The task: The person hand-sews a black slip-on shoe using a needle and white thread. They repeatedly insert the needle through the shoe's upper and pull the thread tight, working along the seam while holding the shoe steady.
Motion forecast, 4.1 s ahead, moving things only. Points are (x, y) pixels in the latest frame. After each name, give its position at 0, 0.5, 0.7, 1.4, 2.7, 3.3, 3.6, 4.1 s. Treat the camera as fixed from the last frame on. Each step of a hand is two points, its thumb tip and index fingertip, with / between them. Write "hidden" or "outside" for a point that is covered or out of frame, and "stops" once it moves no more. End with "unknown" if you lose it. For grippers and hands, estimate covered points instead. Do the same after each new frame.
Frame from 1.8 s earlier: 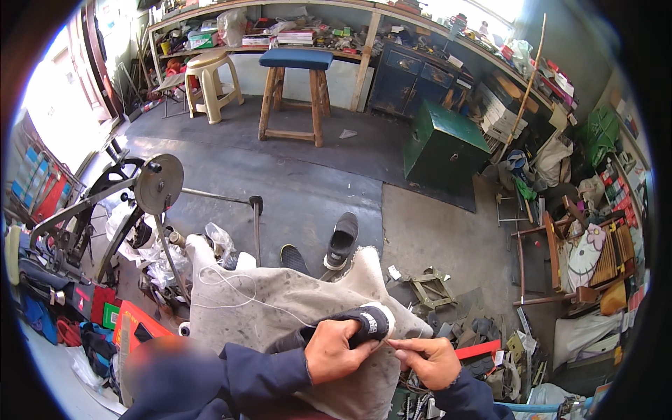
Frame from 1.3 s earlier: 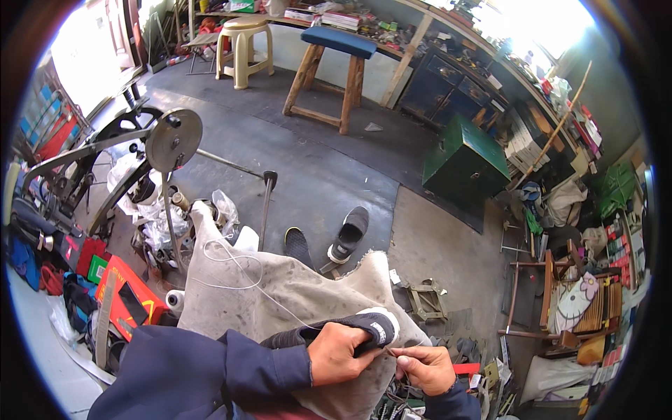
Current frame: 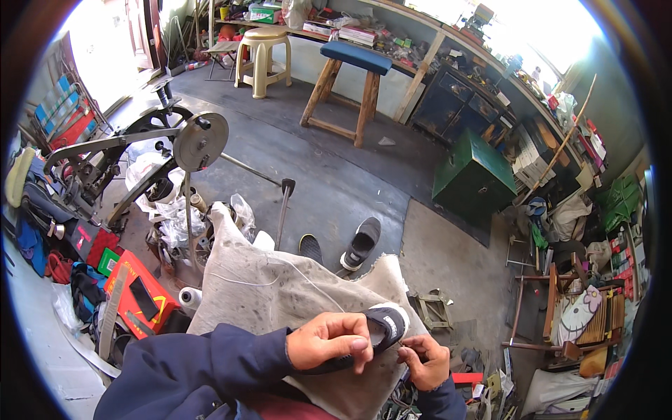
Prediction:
black slip-on shoe with white sole: (376, 330) (376, 324) (375, 325) (371, 323) (336, 331) (365, 315) (367, 329) (368, 321)
sewing awl needle: (405, 348) (405, 346) (404, 346) (419, 356) (400, 343) (393, 348) (423, 367) (390, 358)
white thread: (299, 273) (305, 277) (305, 278) (315, 289) (312, 323) (289, 300) (298, 299) (290, 295)
left hand: (367, 344)/(364, 348) (376, 335)/(383, 331) (375, 339)/(381, 334) (379, 350)/(382, 332) (312, 295)/(314, 308) (376, 343)/(384, 340) (382, 331)/(383, 326) (384, 332)/(383, 328)
right hand: (399, 350)/(403, 344) (399, 347)/(405, 344) (395, 347)/(406, 346) (421, 364)/(421, 344) (374, 339)/(395, 344) (391, 356)/(396, 343) (438, 366)/(427, 368) (390, 361)/(391, 353)

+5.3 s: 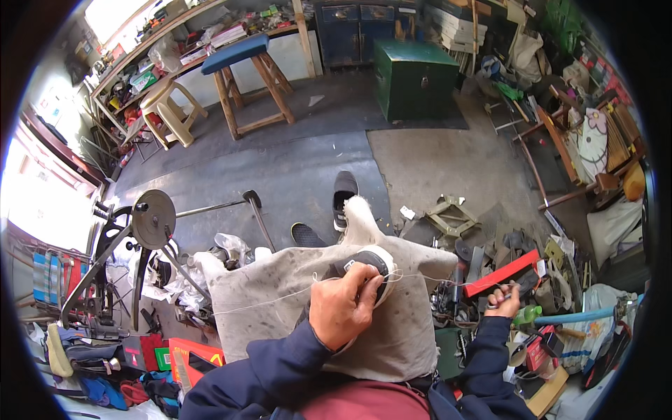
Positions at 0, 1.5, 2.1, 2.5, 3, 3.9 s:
black slip-on shoe with white sole: (362, 271) (344, 301) (339, 301) (339, 301) (344, 294) (345, 293)
sewing awl needle: (502, 298) (402, 294) (462, 277) (443, 291) (386, 313) (386, 306)
white thread: (289, 295) (293, 279) (286, 293) (295, 283) (277, 277) (277, 277)
left hand: (378, 279)/(373, 277) (203, 245)/(219, 243) (188, 264)/(200, 280) (243, 290)/(231, 270) (364, 302)/(361, 284) (362, 298)/(362, 288)
right hand: (516, 280)/(510, 280) (370, 298)/(400, 300) (455, 269)/(452, 273) (443, 304)/(443, 285) (385, 327)/(385, 298) (394, 320)/(385, 292)

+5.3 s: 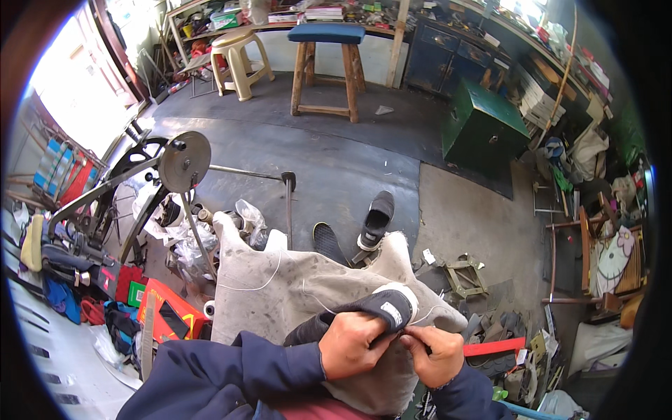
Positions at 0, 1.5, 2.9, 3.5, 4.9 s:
black slip-on shoe with white sole: (365, 313) (379, 304) (348, 316) (347, 326) (344, 326)
sewing awl needle: (406, 334) (417, 309) (400, 316) (395, 302) (380, 304)
white thread: (304, 289) (306, 296) (270, 305) (280, 303) (364, 289)
left hand: (395, 336)/(396, 322) (376, 304)/(384, 299) (361, 300)/(363, 292) (354, 313)/(359, 300) (358, 292)/(355, 287)
right hand: (408, 340)/(406, 329) (412, 312)/(417, 307) (409, 325)/(402, 277) (363, 311)/(391, 305) (387, 318)/(386, 307)

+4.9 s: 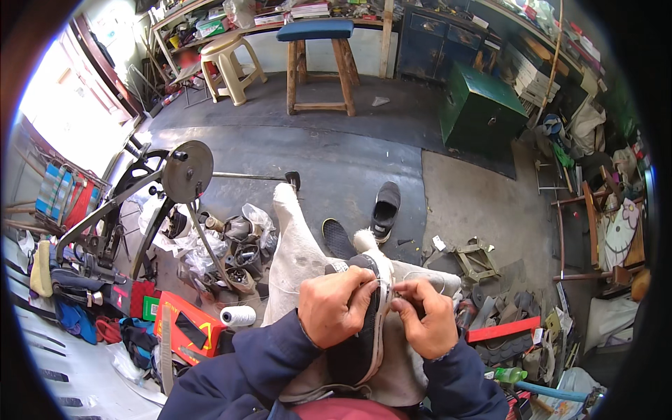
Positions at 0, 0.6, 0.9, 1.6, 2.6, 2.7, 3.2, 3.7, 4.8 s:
black slip-on shoe with white sole: (363, 320) (359, 326) (357, 316) (358, 315) (352, 314) (351, 313) (359, 309) (359, 319) (357, 299)
sewing awl needle: (397, 295) (428, 285) (416, 287) (414, 285) (399, 295) (398, 294) (449, 280) (390, 310) (391, 294)
white thread: (380, 281) (379, 278) (397, 274) (310, 294) (256, 291) (249, 283) (298, 281) stops
left hand: (374, 285)/(371, 280) (368, 283)/(365, 278) (334, 294)/(334, 289) (279, 289)/(299, 310) (168, 268)/(182, 278) (171, 269)/(176, 271) (361, 313)/(361, 289) (364, 300)/(370, 288) (376, 300)/(374, 287)
right hand: (404, 308)/(402, 298) (416, 290)/(423, 267) (433, 288)/(422, 298) (383, 296)/(408, 292) (368, 299)/(393, 302) (368, 299)/(392, 301) (443, 283)/(444, 268) (398, 327)/(390, 300) (400, 298)/(392, 289)

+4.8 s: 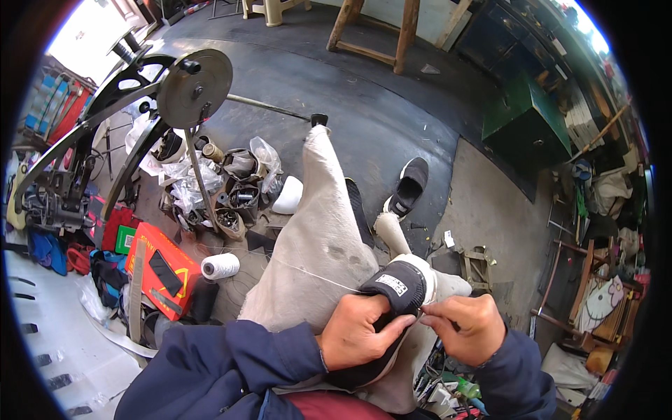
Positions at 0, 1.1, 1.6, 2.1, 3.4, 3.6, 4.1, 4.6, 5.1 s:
black slip-on shoe with white sole: (386, 310) (391, 331) (401, 331) (399, 330) (376, 323) (376, 325) (389, 339) (387, 335) (385, 334)
sewing awl needle: (424, 313) (439, 318) (442, 315) (440, 306) (429, 310) (428, 311) (418, 323) (482, 306) (437, 326)
white thread: (320, 279) (314, 304) (314, 283) (313, 285) (328, 286) (360, 327) (405, 307) (437, 299) (333, 281)
left hand: (409, 318)/(409, 301) (388, 339)/(393, 338) (407, 315)/(417, 303) (402, 321)/(414, 310) (285, 264)/(278, 287) (325, 338)/(349, 335) (398, 315)/(403, 308) (400, 295)/(394, 292) (397, 295)/(398, 289)
right hand: (432, 320)/(428, 309) (437, 323)/(444, 317) (432, 319)/(446, 315) (426, 313)/(454, 317) (393, 318)/(426, 309) (399, 319)/(424, 311) (415, 330)/(417, 313) (502, 311)/(497, 297) (433, 325)/(430, 326)

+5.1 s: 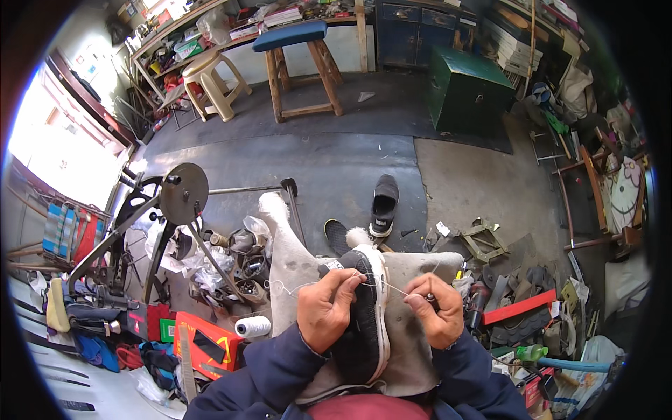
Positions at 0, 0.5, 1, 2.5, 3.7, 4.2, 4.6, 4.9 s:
black slip-on shoe with white sole: (362, 315) (359, 314) (357, 312) (360, 314) (357, 303) (363, 305) (362, 300) (366, 305)
sewing awl needle: (415, 296) (414, 283) (400, 301) (385, 310) (392, 288) stops
white thread: (304, 286) (289, 290) (304, 302) (289, 308) stops
left hand: (356, 280)/(358, 276) (349, 282)/(356, 277) (242, 280)/(257, 284) (362, 311)/(360, 297) (371, 299)/(368, 284) stops
right hand: (408, 295)/(409, 299) (394, 286)/(399, 274) (370, 304)/(398, 306) (394, 326)/(384, 301) (401, 292)/(387, 286) (404, 295)/(396, 287) (402, 292)/(396, 283) (395, 293)/(394, 286)

